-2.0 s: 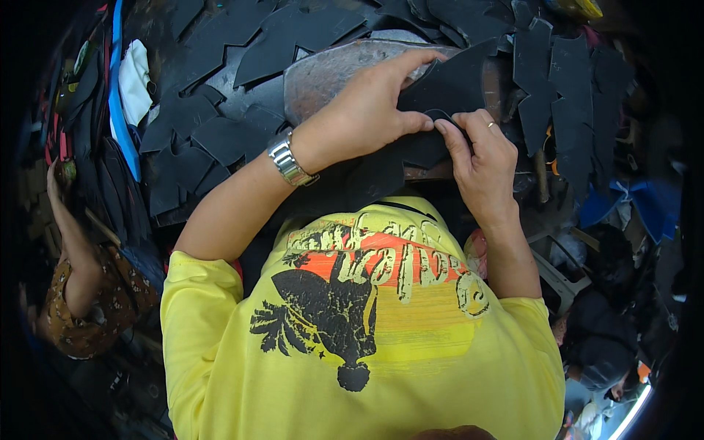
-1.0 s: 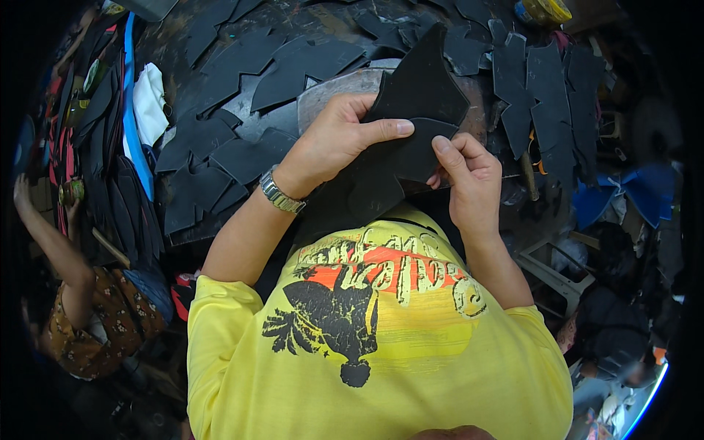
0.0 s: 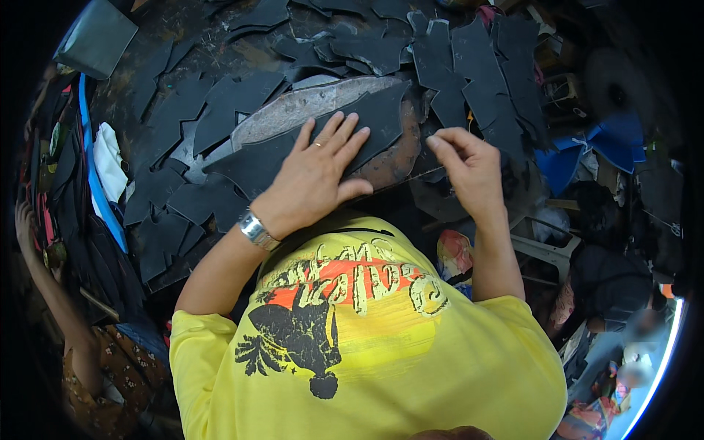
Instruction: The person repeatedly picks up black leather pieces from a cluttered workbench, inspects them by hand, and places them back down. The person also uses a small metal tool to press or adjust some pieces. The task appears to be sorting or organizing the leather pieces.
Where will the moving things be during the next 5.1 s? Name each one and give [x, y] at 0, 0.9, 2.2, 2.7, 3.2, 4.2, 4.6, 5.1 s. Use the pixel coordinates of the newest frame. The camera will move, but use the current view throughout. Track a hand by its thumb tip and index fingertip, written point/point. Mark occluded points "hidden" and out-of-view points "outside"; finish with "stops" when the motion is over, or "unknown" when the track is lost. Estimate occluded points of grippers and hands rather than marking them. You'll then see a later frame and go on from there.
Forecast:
long notched black leather piece: [313, 141] [319, 145] hidden hidden hidden hidden hidden [376, 134]
long notched black leather piece: [486, 88] [489, 85] [320, 147] [337, 139] [339, 139] [317, 145] [315, 147] [312, 141]
small jagged black leather piece: [439, 69] [439, 69] [439, 69] [450, 68] [470, 54] [424, 40] stops
wooden-handled hammer: [470, 156] [470, 156] [470, 156] [470, 156] [470, 156] [452, 117] [463, 117] [461, 120]
left hand: [366, 187]/[363, 129] [264, 200]/[244, 140] [249, 200]/[235, 148] [316, 183]/[318, 126] [325, 174]/[331, 119] [250, 200]/[267, 145] [263, 204]/[276, 147] [263, 196]/[272, 149]
right hand: [431, 142]/[430, 141] [496, 103]/[513, 78] [427, 126]/[430, 113] [451, 100]/[491, 74] [492, 63]/[506, 48] [466, 138]/[458, 101] [460, 117]/[464, 92] [466, 138]/[469, 102]

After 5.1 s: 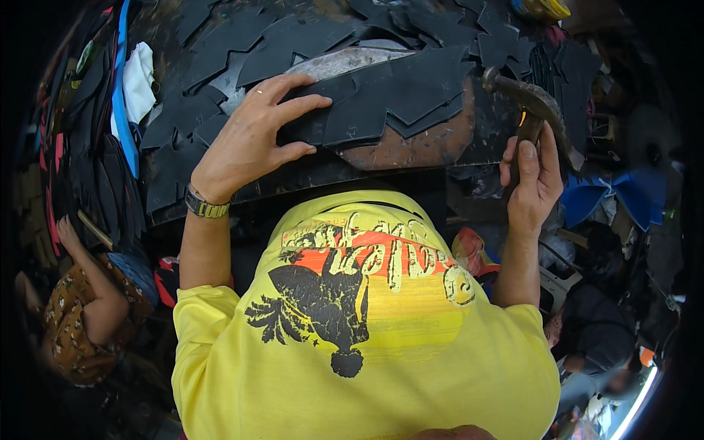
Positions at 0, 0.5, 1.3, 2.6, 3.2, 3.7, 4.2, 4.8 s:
long notched black leather piece: [435, 112] [432, 118] [398, 110] [394, 113] [372, 116] [363, 115] [356, 115] [384, 107]
long notched black leather piece: [368, 101] [370, 109] [392, 106] [389, 109] [367, 111] [359, 111] [352, 112] [380, 104]
wooden-handled hammer: [530, 123] [579, 141] [500, 116] [483, 132] [450, 99] [431, 86] [409, 96] [382, 150]
left hand: [300, 145]/[324, 98] [294, 153]/[325, 99] [384, 90]/[407, 76] [316, 140]/[353, 83] [297, 139]/[327, 100] [301, 139]/[323, 95] [301, 134]/[324, 75] [305, 137]/[327, 65]
right hand: [523, 142]/[533, 110] [573, 162]/[592, 126] [495, 136]/[498, 111] [476, 157]/[481, 132] [448, 109]/[455, 82] [429, 110]/[429, 80] [400, 127]/[403, 90] [392, 175]/[388, 136]

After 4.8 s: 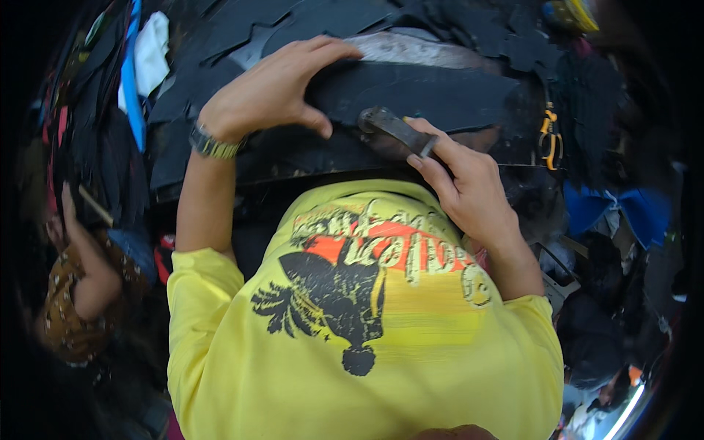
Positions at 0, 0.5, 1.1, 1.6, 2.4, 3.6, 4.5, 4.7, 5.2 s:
long notched black leather piece: [412, 97] [432, 99] outside outside [426, 89] outside [261, 18] stops
long notched black leather piece: [409, 93] [434, 94] outside outside [429, 83] outside outside stops
wooden-handled hammer: [409, 141] [517, 136] [521, 152] stops
long notched black leather piece: hidden hidden hidden hidden hidden [595, 97] [580, 122] [562, 94] [362, 127]
left hand: [327, 119]/[358, 47] [364, 101]/[377, 61] [363, 51]/[391, 19] [351, 95]/[367, 77] [382, 97]/[377, 61] outside [393, 92]/[399, 68] [403, 104]/[415, 54] [249, 45]/[346, 14]
right hand: [417, 167]/[416, 127] [512, 145]/[531, 127] [520, 32]/[521, 19] outside [527, 87]/[541, 60] [580, 124]/[599, 121] [592, 127]/[610, 119] [576, 136]/[612, 96] [404, 156]/[388, 125]

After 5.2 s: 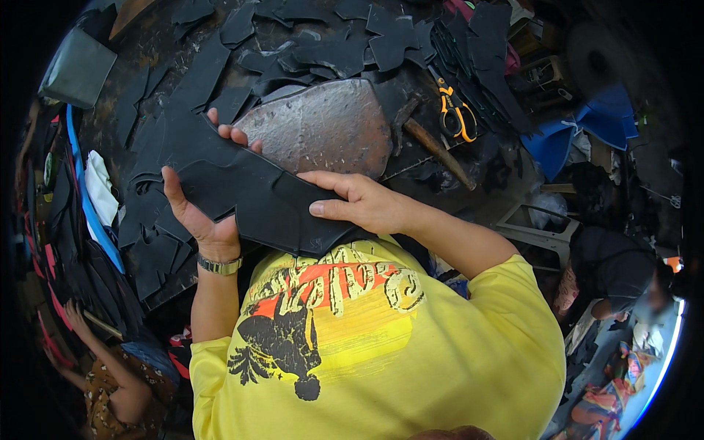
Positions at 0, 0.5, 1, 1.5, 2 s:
wooden-handled hammer: [431, 143] [427, 141] [422, 138] [418, 136] [478, 96]
long notched black leather piece: [264, 200] [269, 172] [273, 187] [286, 179] [292, 166]
left hand: [155, 177]/[214, 113] [193, 167]/[188, 137] [203, 171]/[199, 154] [212, 162]/[205, 150] [220, 137]/[209, 125]
right hand: [309, 207]/[291, 185] [340, 136]/[337, 124] [343, 156]/[344, 146] [412, 137]/[398, 101] [459, 117]/[449, 91]

